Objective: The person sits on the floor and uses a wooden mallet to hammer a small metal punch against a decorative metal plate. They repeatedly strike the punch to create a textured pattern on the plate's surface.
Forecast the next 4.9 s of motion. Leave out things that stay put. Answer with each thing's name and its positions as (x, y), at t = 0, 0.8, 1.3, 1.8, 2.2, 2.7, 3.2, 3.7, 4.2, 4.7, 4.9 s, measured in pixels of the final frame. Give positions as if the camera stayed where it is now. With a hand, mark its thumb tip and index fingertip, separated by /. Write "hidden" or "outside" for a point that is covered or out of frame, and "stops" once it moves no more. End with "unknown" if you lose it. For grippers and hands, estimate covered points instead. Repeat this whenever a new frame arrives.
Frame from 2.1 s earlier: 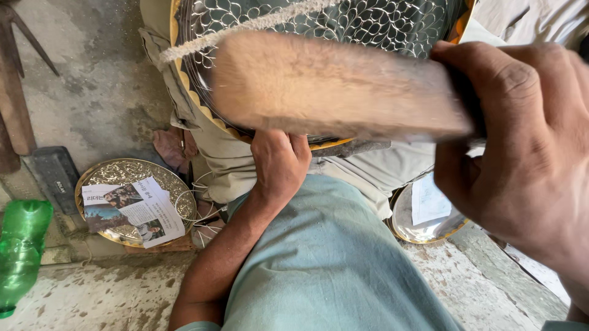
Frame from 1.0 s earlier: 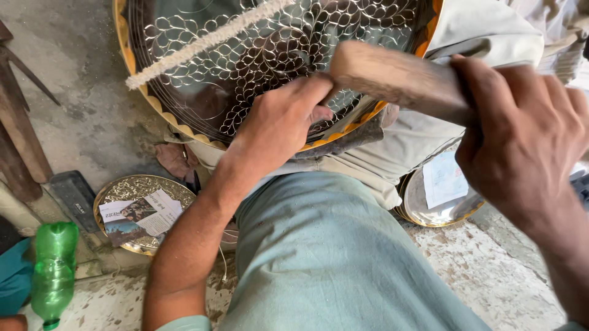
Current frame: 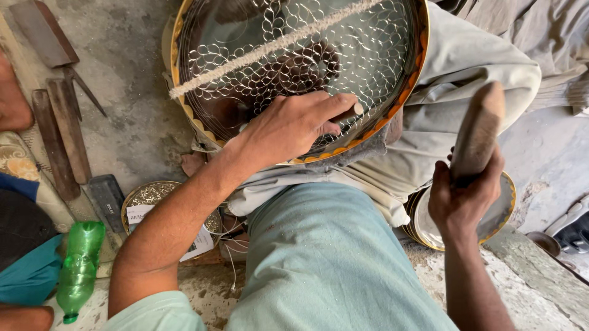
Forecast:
wooden mallet: (471, 149) (441, 116) (383, 105) (421, 105) (405, 106) (465, 115) (418, 179) (477, 164) (466, 147) (494, 130) (459, 114)
small metal punch: (348, 113) (327, 110) (284, 129) hidden hidden hidden (367, 138) (372, 132) (355, 116) (272, 108) (268, 127)
left hand: (335, 125)/(354, 98) (329, 125)/(330, 101) (299, 132)/(286, 132) (300, 129)/(284, 121) (304, 130)/(294, 124) (337, 128)/(341, 106) (343, 129)/(368, 126) (346, 131)/(372, 118) (334, 122)/(356, 106) (299, 114)/(290, 104) (292, 124)/(278, 124)
right hand: (443, 165)/(478, 145) (446, 123)/(446, 93) (409, 126)/(382, 77) (457, 111)/(424, 60) (441, 106)/(392, 63) (463, 132)/(473, 90) (414, 194)/(434, 171) (429, 179)/(471, 159) (450, 162)/(458, 130) (457, 150)/(483, 127) (458, 125)/(470, 94)

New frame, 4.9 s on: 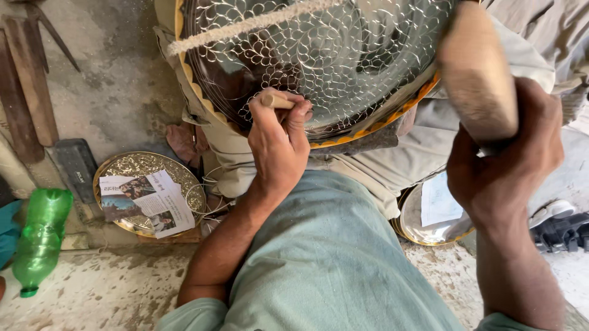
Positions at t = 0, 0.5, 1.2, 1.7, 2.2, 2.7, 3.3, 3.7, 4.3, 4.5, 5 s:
wooden mallet: (488, 110) (433, 89) (472, 107) (516, 133) (460, 97) (406, 98) (527, 123) (501, 155) (484, 89) (445, 72) (431, 96)
small metal punch: (278, 102) (304, 96) (337, 89) (372, 96) (326, 87) (325, 84) (324, 79) (377, 106) (321, 88) (295, 92) (285, 109)
left hand: (305, 102)/(289, 100) (300, 113)/(288, 111) (338, 100)/(339, 83) (346, 104)/(371, 83) (333, 98)/(333, 78) (300, 108)/(293, 106) (328, 86)/(331, 65) (345, 114)/(372, 94) (324, 98)/(324, 78) (309, 106)/(296, 92) (302, 109)/(289, 106)
right hand: (482, 123)/(506, 90) (420, 70)/(396, 34) (504, 127)/(506, 78) (465, 150)/(518, 120) (478, 99)/(475, 69) (432, 93)/(393, 44) (469, 145)/(523, 118) (431, 167)/(474, 147) (485, 96)/(478, 77) (457, 81)/(449, 32) (437, 75)/(418, 7)

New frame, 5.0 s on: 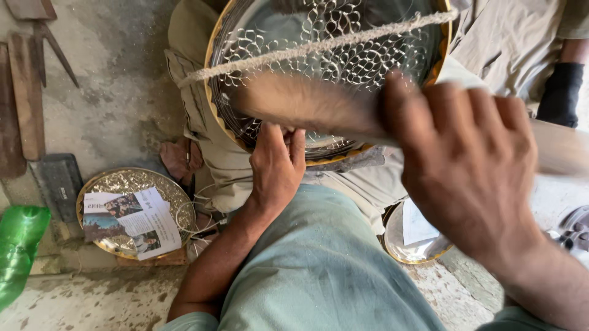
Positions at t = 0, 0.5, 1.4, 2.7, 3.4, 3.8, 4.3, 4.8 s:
wooden mallet: (414, 124) (422, 166) (374, 192) (449, 172) (436, 182) (427, 183) (467, 150) (407, 198)
small metal punch: (287, 131) (183, 173) (177, 204) (231, 144) (348, 113) (368, 128) (327, 111) (367, 152)
left hand: (302, 132)/(291, 129) (208, 165)/(186, 164) (199, 201)/(178, 197) (257, 153)/(235, 131) (346, 131)/(359, 105) (345, 126)/(375, 120) (333, 126)/(335, 104) (346, 142)/(369, 143)
right hand: (418, 109)/(404, 59) (405, 170)/(432, 161) (427, 134)/(480, 118) (411, 175)/(428, 166) (408, 195)/(429, 176) (402, 195)/(429, 173) (446, 167)/(468, 131) (388, 202)/(408, 185)

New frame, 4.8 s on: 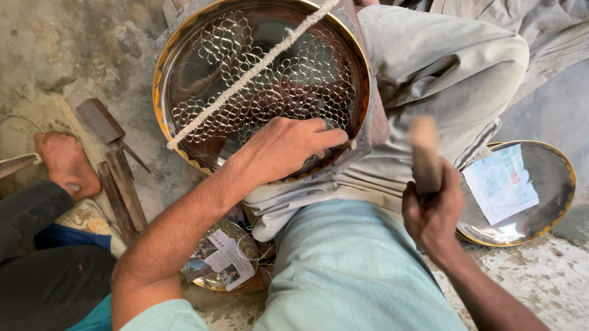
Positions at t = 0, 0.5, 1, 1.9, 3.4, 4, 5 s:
wooden mallet: (427, 175) (450, 148) (382, 113) (348, 107) (409, 105) (286, 136) (401, 165)
small metal punch: (345, 145) (317, 122) (302, 121) (283, 135) (306, 121) hidden (338, 143)
left hand: (320, 144)/(343, 136) (313, 138)/(313, 115) (301, 130)/(302, 117) (291, 137)/(281, 123) (298, 137)/(301, 121) (284, 157)/(272, 163) (305, 143)/(320, 132)
right hand: (411, 185)/(425, 160) (440, 163)/(461, 130) (404, 114)/(391, 91) (394, 112)/(356, 72) (422, 117)/(400, 92) (318, 135)/(263, 106) (413, 179)/(411, 148)

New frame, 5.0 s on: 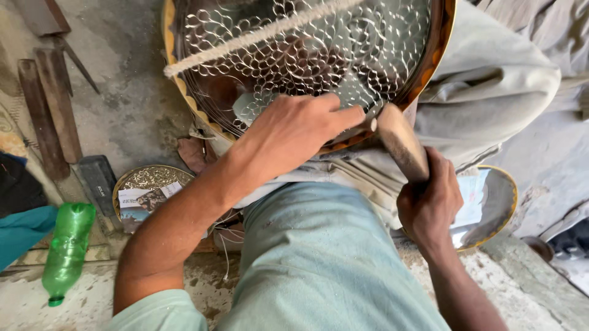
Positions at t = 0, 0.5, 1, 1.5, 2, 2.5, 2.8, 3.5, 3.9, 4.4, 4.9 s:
wooden mallet: (416, 165) (484, 90) (391, 91) (393, 55) (440, 141) (441, 154) (470, 112) (355, 113) (330, 76) (459, 101) (419, 178)
small metal punch: (366, 126) (289, 98) (286, 102) (283, 106) (304, 103) (326, 99) (270, 101) (269, 124) (268, 135) (316, 100) (360, 122)
left hand: (328, 114)/(350, 107) (302, 105)/(290, 89) (287, 121)/(272, 124) (300, 113)/(285, 109) (318, 108)/(336, 95) (313, 108)/(323, 94) (290, 107)/(272, 99) (290, 129)/(283, 135) (287, 126)/(272, 128) (320, 111)/(320, 90) (330, 126)/(348, 126)
right hand: (418, 182)/(430, 151) (459, 106)/(490, 63) (339, 97)/(317, 59) (426, 54)/(389, 21) (440, 158)/(451, 117) (427, 170)/(448, 143) (450, 131)/(481, 88) (372, 96)/(336, 67) (355, 86)/(341, 26) (468, 107)/(459, 71) (418, 194)/(440, 165)

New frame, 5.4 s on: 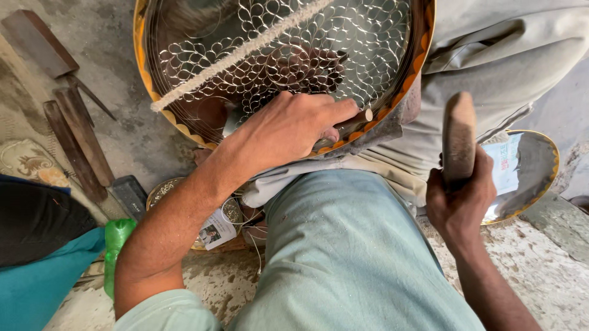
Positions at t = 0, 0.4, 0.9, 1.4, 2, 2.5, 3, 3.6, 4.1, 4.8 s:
wooden mallet: (458, 161) (440, 155) (464, 123) (380, 44) (472, 119) (450, 160) (502, 126) (454, 123) (441, 102) (387, 79)
small metal punch: (359, 118) (362, 114) (264, 107) (268, 121) (324, 103) (348, 111) (358, 117) (339, 102) (264, 125) (277, 131)
left hand: (337, 132)/(350, 111) (324, 124)/(355, 117) (293, 119)/(281, 112) (296, 121)/(279, 126) (326, 116)/(323, 97) (329, 116)/(349, 103) (330, 120)/(360, 108) (323, 116)/(337, 99) (294, 125)/(277, 129) (300, 123)/(283, 124)
right hand: (438, 170)/(466, 147) (438, 168)/(453, 137) (444, 139)/(470, 96) (424, 71)/(394, 14) (462, 114)/(453, 83) (448, 174)/(458, 134) (453, 163)/(492, 127) (453, 140)/(466, 93) (448, 120)/(450, 63) (374, 65)/(358, 37)

